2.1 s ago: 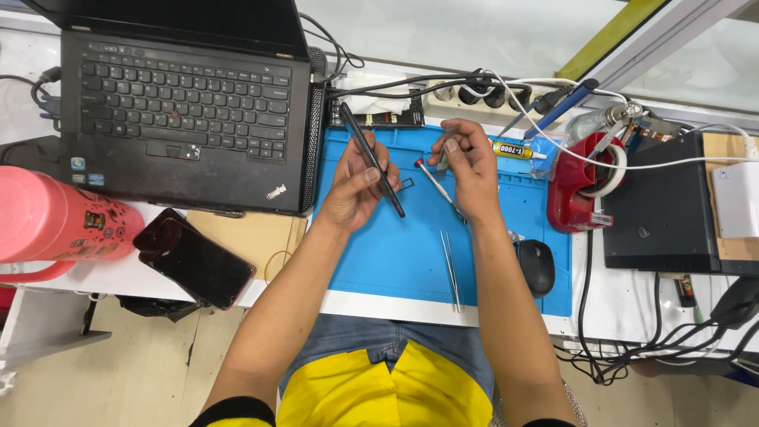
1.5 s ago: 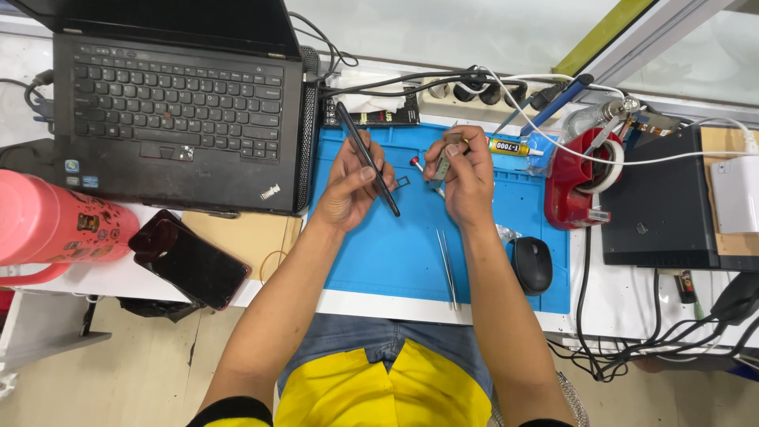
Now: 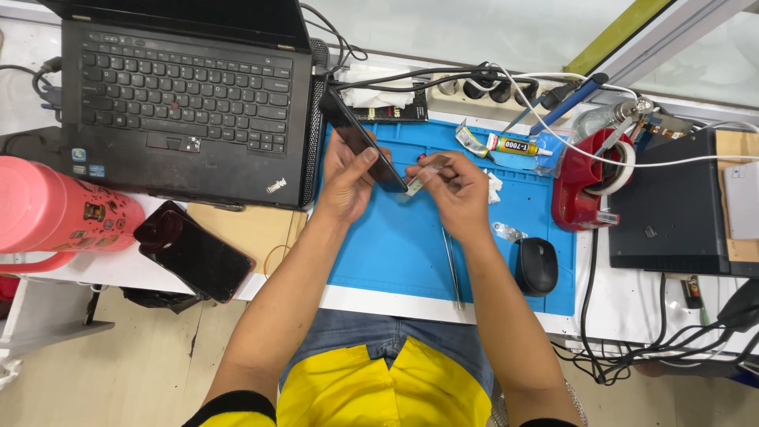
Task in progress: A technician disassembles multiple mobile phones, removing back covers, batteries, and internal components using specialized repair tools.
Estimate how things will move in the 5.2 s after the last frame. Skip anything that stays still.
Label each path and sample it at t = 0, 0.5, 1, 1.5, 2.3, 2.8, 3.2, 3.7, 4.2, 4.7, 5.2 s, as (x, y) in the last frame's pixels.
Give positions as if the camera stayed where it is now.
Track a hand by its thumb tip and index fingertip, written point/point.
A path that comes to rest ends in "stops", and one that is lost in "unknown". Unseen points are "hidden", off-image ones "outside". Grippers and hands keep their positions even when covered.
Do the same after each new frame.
black smartphone with cracked screen: (364, 141) (360, 143) (364, 145) (362, 146) (346, 147) (354, 149) (350, 146) (354, 146) (355, 148) (350, 151) (359, 150)
flat metal pry tool with label: (428, 174) (473, 155) (454, 177) (451, 182) (405, 224) (434, 192) (438, 188) (449, 182) (433, 202) (394, 218) (414, 213)
left hand: (379, 149)/(356, 134) (382, 157)/(352, 132) (394, 160)/(360, 127) (394, 155)/(356, 118) (385, 154)/(332, 113) (390, 157)/(344, 119) (385, 153)/(338, 121) (386, 152)/(339, 114) (386, 155)/(334, 113) (385, 158)/(334, 122) (386, 155)/(363, 140)
right hand: (420, 170)/(420, 160) (463, 157)/(468, 148) (433, 179)/(451, 169) (418, 180)/(437, 175) (400, 192)/(399, 201) (411, 180)/(422, 185) (411, 179)/(423, 184) (419, 173)/(431, 176) (413, 179)/(421, 186) (395, 186)/(397, 201) (413, 180)/(414, 195)

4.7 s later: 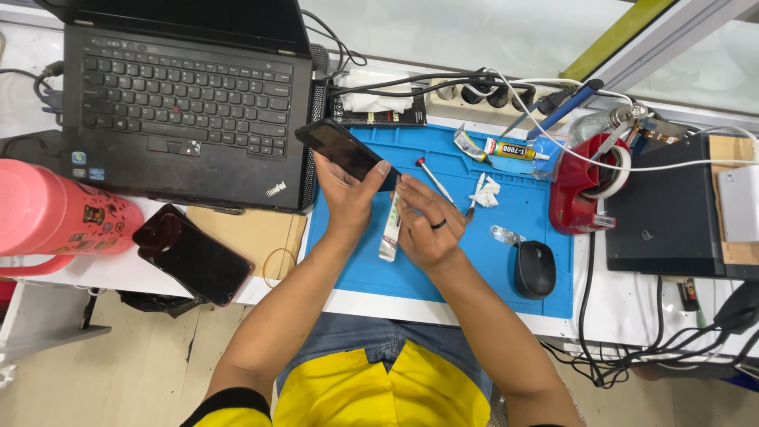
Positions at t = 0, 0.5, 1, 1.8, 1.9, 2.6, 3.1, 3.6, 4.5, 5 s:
black smartphone with cracked screen: (349, 155) (358, 155) (352, 163) (371, 170) (371, 170) (370, 169) (364, 167) (371, 168) (378, 172) (381, 182)
flat metal pry tool with label: (393, 222) (412, 217) (421, 210) (454, 200) (457, 202) (442, 220) (418, 211) (434, 206) (452, 218) (457, 194)
left hand: (384, 163)/(333, 127) (385, 160)/(362, 145) (381, 174)/(352, 159) (392, 182)/(369, 164) (393, 184)/(368, 166) (401, 184)/(378, 168) (403, 174)/(385, 166) (408, 176)/(393, 166) (390, 166)/(382, 154) (400, 181)/(391, 170)
right hand: (393, 190)/(396, 205) (411, 184)/(412, 200) (405, 192)/(412, 196) (424, 189)/(436, 192) (423, 190)/(436, 192) (416, 194)/(428, 203) (410, 190)/(439, 199) (417, 186)/(447, 182) (429, 187)/(473, 190) (425, 182)/(433, 179)

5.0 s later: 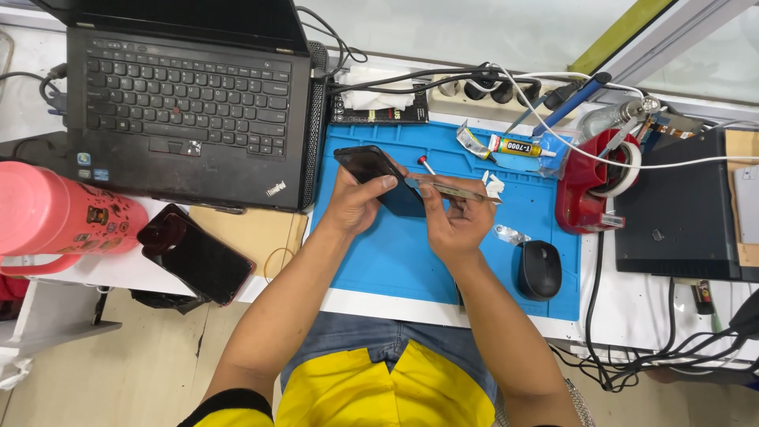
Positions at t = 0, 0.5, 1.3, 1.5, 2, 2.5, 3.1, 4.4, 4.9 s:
black smartphone with cracked screen: (381, 180) (373, 170) (365, 170) (370, 174) (369, 171) (373, 175) (378, 177) (390, 189) (384, 185)
flat metal pry tool with label: (457, 192) (410, 214) (413, 221) (418, 216) (417, 219) (440, 192) (426, 223) (451, 147) (481, 148)
right hand: (424, 181)/(431, 177) (409, 179)/(408, 189) (401, 184)/(415, 200) (421, 179)/(424, 181) (405, 182)/(421, 199) (416, 184)/(423, 186) (414, 186)/(410, 192) (454, 170)/(436, 147) (467, 158)/(467, 153)

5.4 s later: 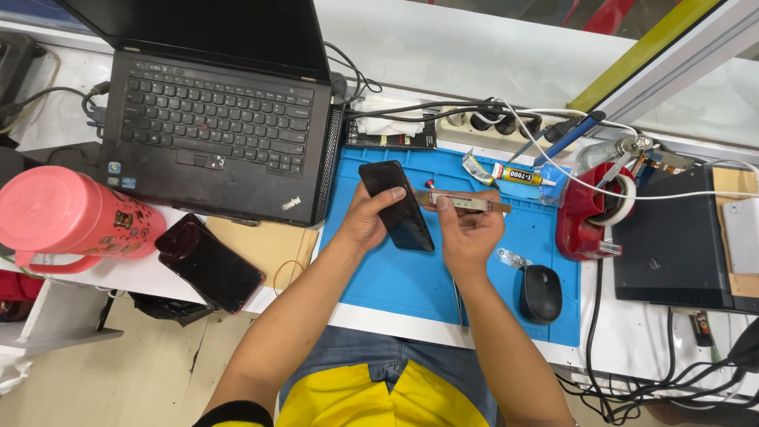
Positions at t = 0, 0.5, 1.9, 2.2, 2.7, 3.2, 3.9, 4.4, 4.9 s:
flat metal pry tool with label: (465, 203) (449, 220) (466, 205) (437, 231) (434, 230) (448, 214) (439, 248) (476, 203) (472, 208)
left hand: (408, 193)/(398, 180) (410, 191)/(403, 182) (413, 194)/(405, 184) (414, 190)/(406, 183) (416, 191)/(409, 190) (419, 196)/(411, 198) (409, 185)/(410, 186) (413, 194)/(410, 189) (413, 196)/(406, 193)
right hand: (445, 196)/(459, 201) (431, 206)/(441, 210) (440, 196)/(449, 201) (423, 202)/(463, 213) (419, 205)/(427, 210) (429, 204)/(434, 210) (423, 218)/(430, 225) (449, 196)/(452, 190) (445, 199)/(450, 194)

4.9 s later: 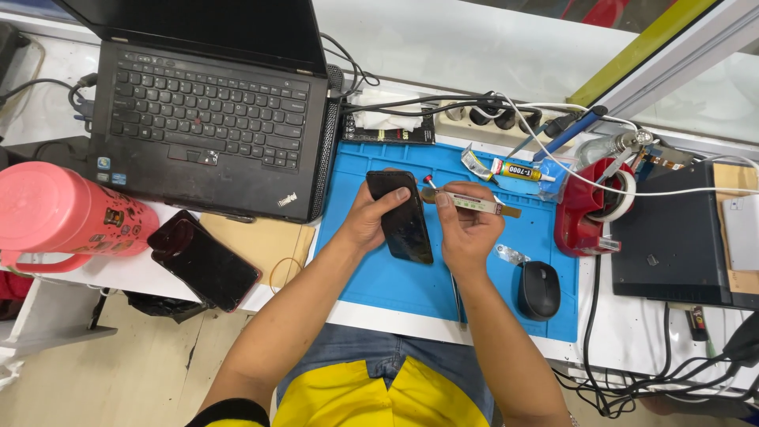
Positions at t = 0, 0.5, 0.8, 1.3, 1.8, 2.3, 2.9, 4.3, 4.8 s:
flat metal pry tool with label: (472, 203) (462, 220) (461, 222) (467, 220) (464, 222) (443, 235) (466, 210) (483, 192) (478, 202)
left hand: (412, 190)/(405, 188) (413, 190)/(408, 188) (412, 189)/(411, 185) (410, 189)/(409, 183) (409, 189)/(410, 186) (407, 188)/(403, 193) (412, 191)/(406, 198) (422, 202)/(426, 190) (425, 202)/(428, 189)
right hand: (444, 194)/(449, 189) (434, 199)/(442, 198) (438, 198)/(443, 198) (442, 198)/(445, 196) (434, 198)/(439, 200) (421, 200)/(424, 205) (440, 194)/(437, 194) (455, 187)/(455, 183) (448, 189)/(455, 185)

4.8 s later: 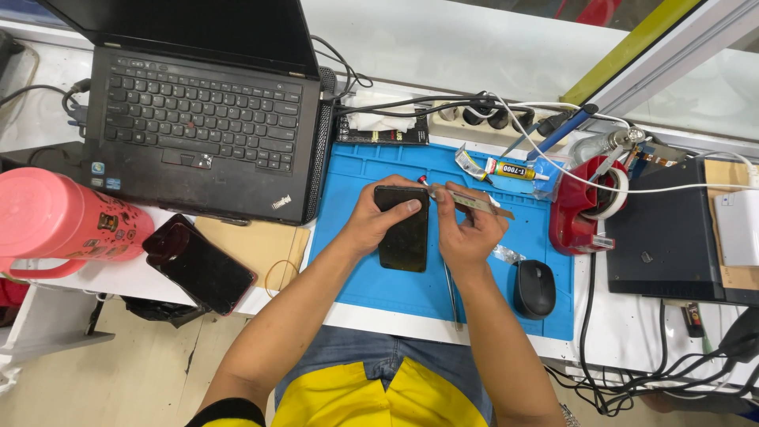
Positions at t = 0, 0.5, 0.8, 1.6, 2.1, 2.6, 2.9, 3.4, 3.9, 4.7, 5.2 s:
black smartphone with cracked screen: (402, 228) (409, 230) (404, 229) (400, 220) (405, 223) (402, 225) (408, 224) (381, 215) stops
flat metal pry tool with label: (472, 202) (462, 220) (455, 221) (478, 194) (481, 208) (453, 241) (485, 229) (502, 201) (457, 184) (473, 192) (474, 191)
left hand: (419, 202)/(422, 189) (426, 206)/(431, 196) (423, 205)/(428, 195) (418, 202)/(418, 197) (424, 214)/(425, 207) (425, 214)/(427, 208) (426, 214)/(428, 207) (399, 176)/(398, 163) (404, 185)/(403, 172) stops
right hand: (442, 189)/(449, 185) (442, 192)/(444, 192) (433, 193)/(436, 195) (449, 187)/(444, 188) (447, 195)/(442, 196) (435, 211)/(429, 205) (452, 209)/(450, 205) (476, 193)/(470, 190) (459, 201)/(446, 206) (458, 185)/(454, 181) (462, 185)/(457, 182)

